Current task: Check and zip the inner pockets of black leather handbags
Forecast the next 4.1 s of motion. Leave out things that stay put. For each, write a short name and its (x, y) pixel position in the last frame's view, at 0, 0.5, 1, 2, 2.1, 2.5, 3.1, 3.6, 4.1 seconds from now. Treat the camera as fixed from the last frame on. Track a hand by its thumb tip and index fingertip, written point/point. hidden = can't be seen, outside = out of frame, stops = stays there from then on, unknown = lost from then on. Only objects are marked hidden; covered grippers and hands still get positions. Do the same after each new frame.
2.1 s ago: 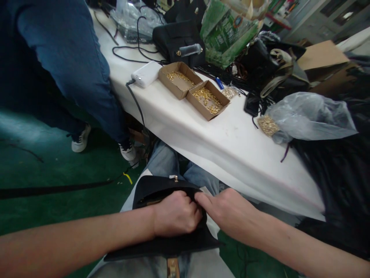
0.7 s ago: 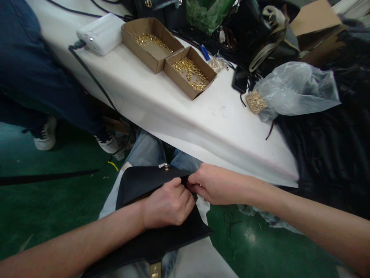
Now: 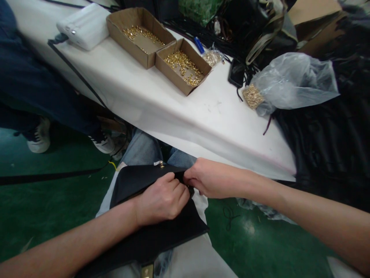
left hand: (189, 195)/(184, 195) (190, 194)/(183, 198) (188, 195)/(182, 199) (191, 190)/(183, 195) stops

